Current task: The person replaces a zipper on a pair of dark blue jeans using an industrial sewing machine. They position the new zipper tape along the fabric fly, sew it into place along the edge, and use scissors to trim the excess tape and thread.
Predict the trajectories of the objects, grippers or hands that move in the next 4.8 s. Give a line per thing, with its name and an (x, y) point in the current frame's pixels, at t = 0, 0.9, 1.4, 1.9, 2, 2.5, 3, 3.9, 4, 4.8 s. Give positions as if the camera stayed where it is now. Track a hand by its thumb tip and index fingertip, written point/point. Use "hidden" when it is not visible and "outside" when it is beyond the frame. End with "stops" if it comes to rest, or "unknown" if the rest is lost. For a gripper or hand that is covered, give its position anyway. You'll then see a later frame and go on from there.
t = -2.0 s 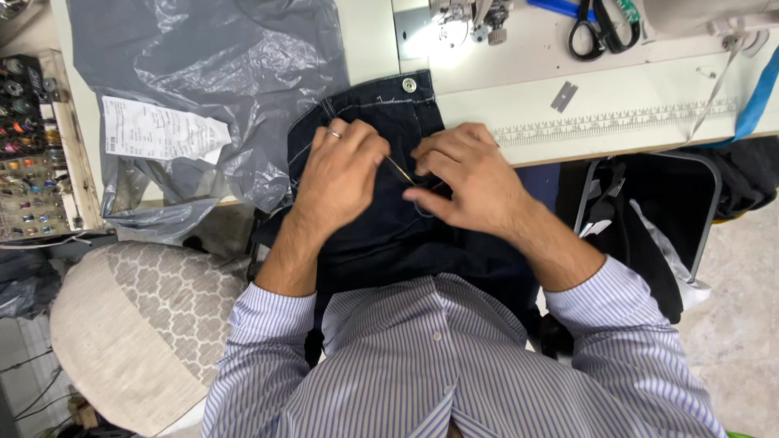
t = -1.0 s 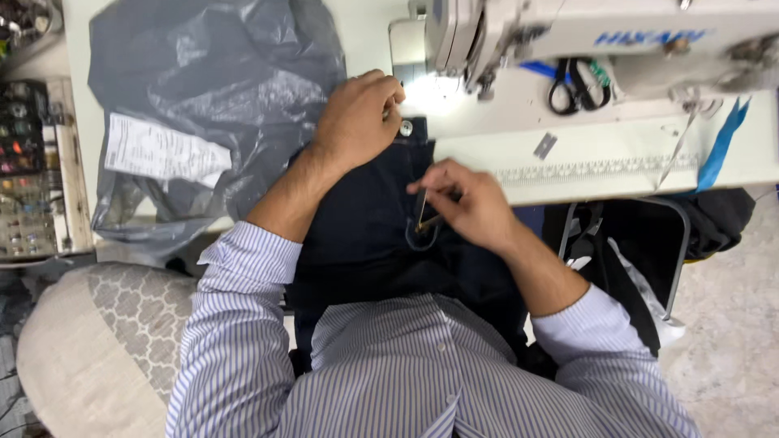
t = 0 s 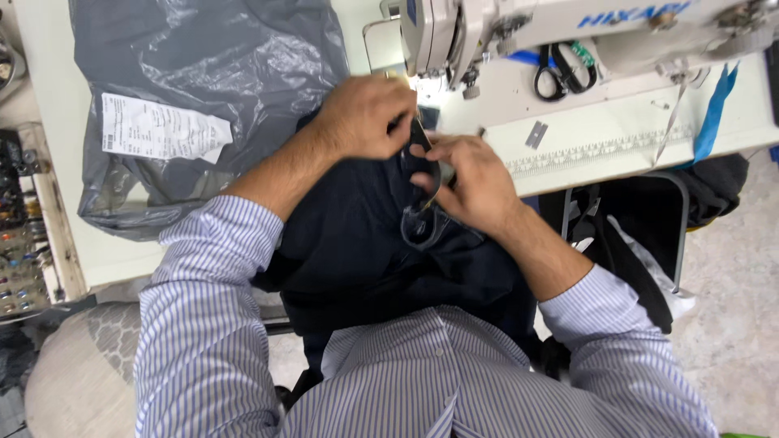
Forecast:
dark blue jeans: (383, 225) (392, 211) (409, 201) (419, 193) (420, 191) (416, 187) (415, 187) (417, 188) (416, 187) (417, 197)
brass zipper with dark tape: (432, 176) (451, 151) (476, 153) (460, 159) (458, 159) (450, 163) (446, 165) stops
left hand: (408, 116)/(404, 113) (426, 148)/(440, 116) (431, 140)/(438, 125) (426, 132)/(442, 127) (425, 130)/(440, 127) (424, 123)/(440, 119) (425, 122)/(434, 118) (428, 128)/(444, 116) stops
right hand: (419, 175)/(434, 157) (441, 138)/(459, 119) (469, 125)/(472, 119) (449, 143)/(451, 142) (448, 141)/(447, 139) (440, 142)/(438, 131) (450, 135)/(437, 129) (455, 135)/(440, 127) (457, 136)/(444, 127) (497, 151)/(491, 147)

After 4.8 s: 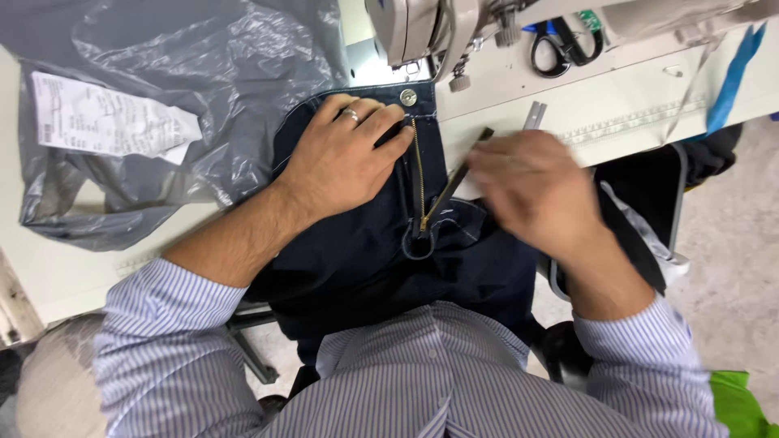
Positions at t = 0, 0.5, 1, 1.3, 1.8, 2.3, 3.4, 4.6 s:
blue-handled screwdriver: (536, 27) (511, 48) (490, 66) (478, 76) (519, 52) (542, 86) (436, 127) (425, 120)
left hand: (395, 148)/(409, 129) (390, 135)/(407, 128) (381, 135)/(398, 128) (383, 137)/(401, 129) (381, 136)/(398, 130) (381, 135)/(400, 130) (391, 140)/(400, 125) (404, 140)/(405, 119)
right hand: (484, 169)/(476, 165) (427, 148)/(414, 134) (503, 39)/(529, 31) (494, 64)/(518, 69) (536, 31)/(548, 40) (544, 110)/(534, 91) (446, 142)/(435, 123) (446, 138)/(434, 120)

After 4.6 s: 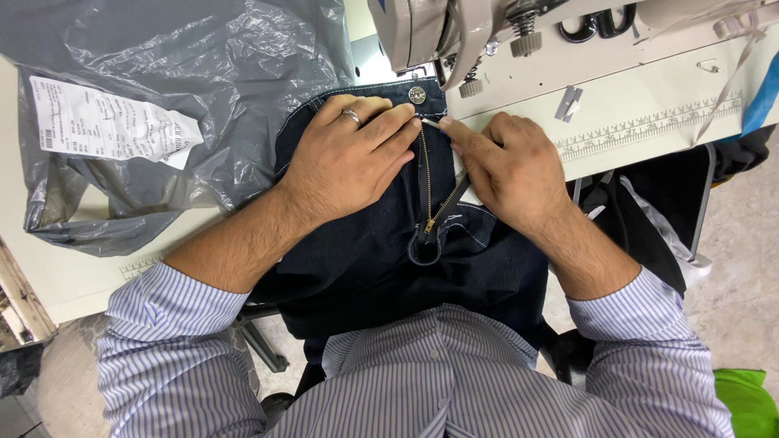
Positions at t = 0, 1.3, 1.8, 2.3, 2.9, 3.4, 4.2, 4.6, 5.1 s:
blue-handled screwdriver: (438, 125) (529, 115) stops
left hand: (415, 148)/(417, 125) (387, 160)/(413, 115) (395, 149)/(409, 119) (386, 152)/(417, 113) (405, 150)/(410, 127) (398, 158)/(415, 122) (398, 154)/(419, 127) (403, 156)/(419, 134) (441, 196)/(413, 124)
right hand: (459, 143)/(447, 124) (425, 170)/(418, 133) (422, 176)/(419, 125) (422, 176)/(420, 127) (422, 173)/(419, 141) (425, 169)/(419, 129) (434, 165)/(419, 127) (452, 172)/(445, 154) (463, 265)/(478, 263)

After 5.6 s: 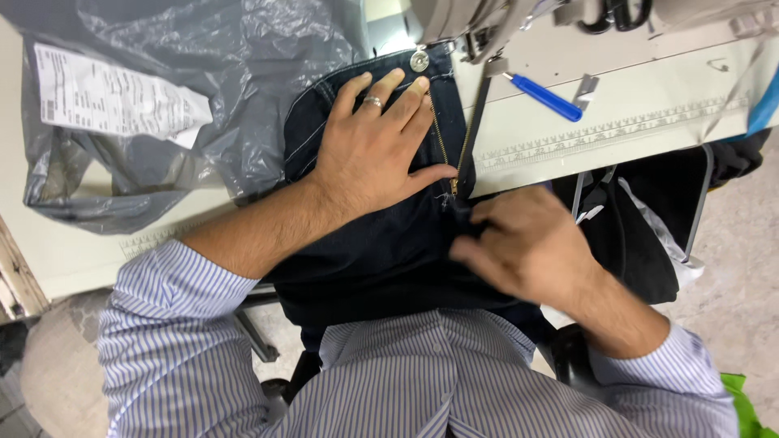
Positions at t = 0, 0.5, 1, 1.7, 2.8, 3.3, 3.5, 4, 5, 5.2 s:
left hand: (458, 173)/(423, 102) (451, 170)/(425, 99) (448, 170)/(425, 100) (444, 157)/(427, 97) (447, 158)/(426, 96) (433, 144)/(418, 99) (433, 145)/(419, 99) (435, 146)/(421, 98) (450, 171)/(421, 99) (450, 173)/(421, 98)
right hand: (453, 257)/(484, 245) (460, 197)/(455, 171) (455, 182)/(454, 176) (450, 184)/(455, 181) (442, 135)/(431, 102) (440, 135)/(429, 88) (443, 135)/(426, 88) (446, 130)/(440, 86) (453, 204)/(453, 189) (461, 199)/(454, 192)

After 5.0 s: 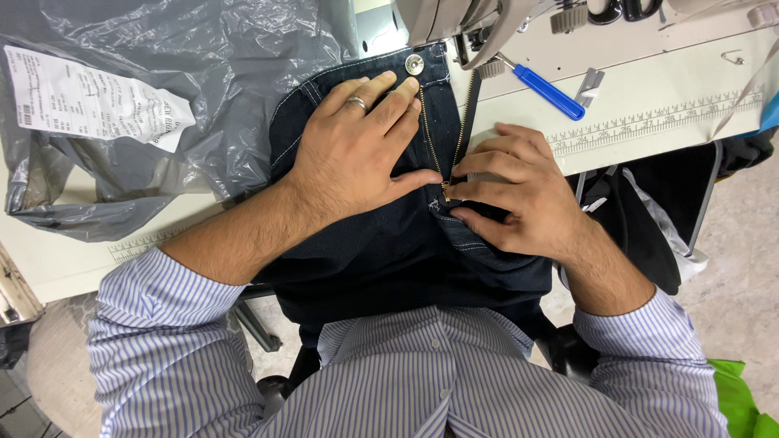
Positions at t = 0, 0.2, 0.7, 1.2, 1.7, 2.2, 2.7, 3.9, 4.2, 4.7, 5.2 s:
dark blue jeans: (404, 217) (405, 217) (405, 218) (396, 217) (395, 242) (398, 265) (397, 243) (403, 201) stops
brass zipper with dark tape: (443, 152) (444, 153) (436, 158) (432, 155) (435, 166) (438, 188) (438, 179) (433, 121) (433, 122) (434, 122) (436, 128)
left hand: (445, 177)/(414, 100) (445, 179)/(414, 99) (446, 187)/(415, 105) (442, 188)/(414, 105) (440, 200)/(423, 118) (447, 232)/(423, 133) (443, 227)/(427, 127) (444, 173)/(406, 72) (444, 173)/(405, 74) (441, 172)/(406, 72) (431, 169)/(413, 77)
right hand: (448, 211)/(447, 196) (456, 206)/(449, 199) (434, 142)/(427, 114) (432, 137)/(422, 102) (438, 159)/(431, 122) (438, 175)/(428, 136) (435, 159)/(434, 125) (446, 101)/(431, 77) (443, 103)/(433, 75) (444, 104)/(429, 74) (455, 115)/(428, 76)

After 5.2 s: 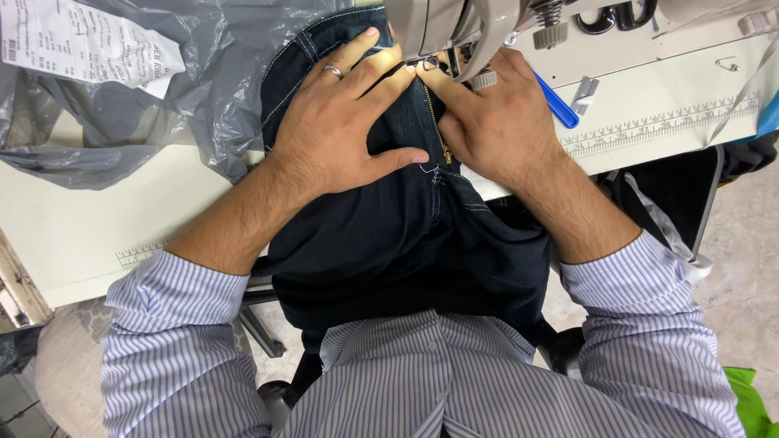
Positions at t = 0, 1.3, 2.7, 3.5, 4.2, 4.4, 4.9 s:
dark blue jeans: (404, 195) (407, 200) (398, 200) (401, 199) (382, 208) (404, 201) (408, 196)
brass zipper with dark tape: (435, 119) (449, 129) (443, 127) (442, 122) (440, 119) (433, 110) (440, 129)
left hand: (429, 159)/(411, 68) (428, 174)/(418, 80) (427, 170)/(416, 77) (426, 168)/(419, 87) (416, 195)/(422, 119) (413, 181)/(424, 113) (375, 161)/(420, 90)
right hand: (453, 107)/(426, 68) (741, 69)/outside (715, 72)/(754, 45) outside (441, 346)/(430, 335) (455, 114)/(433, 94) (442, 125)/(425, 93)

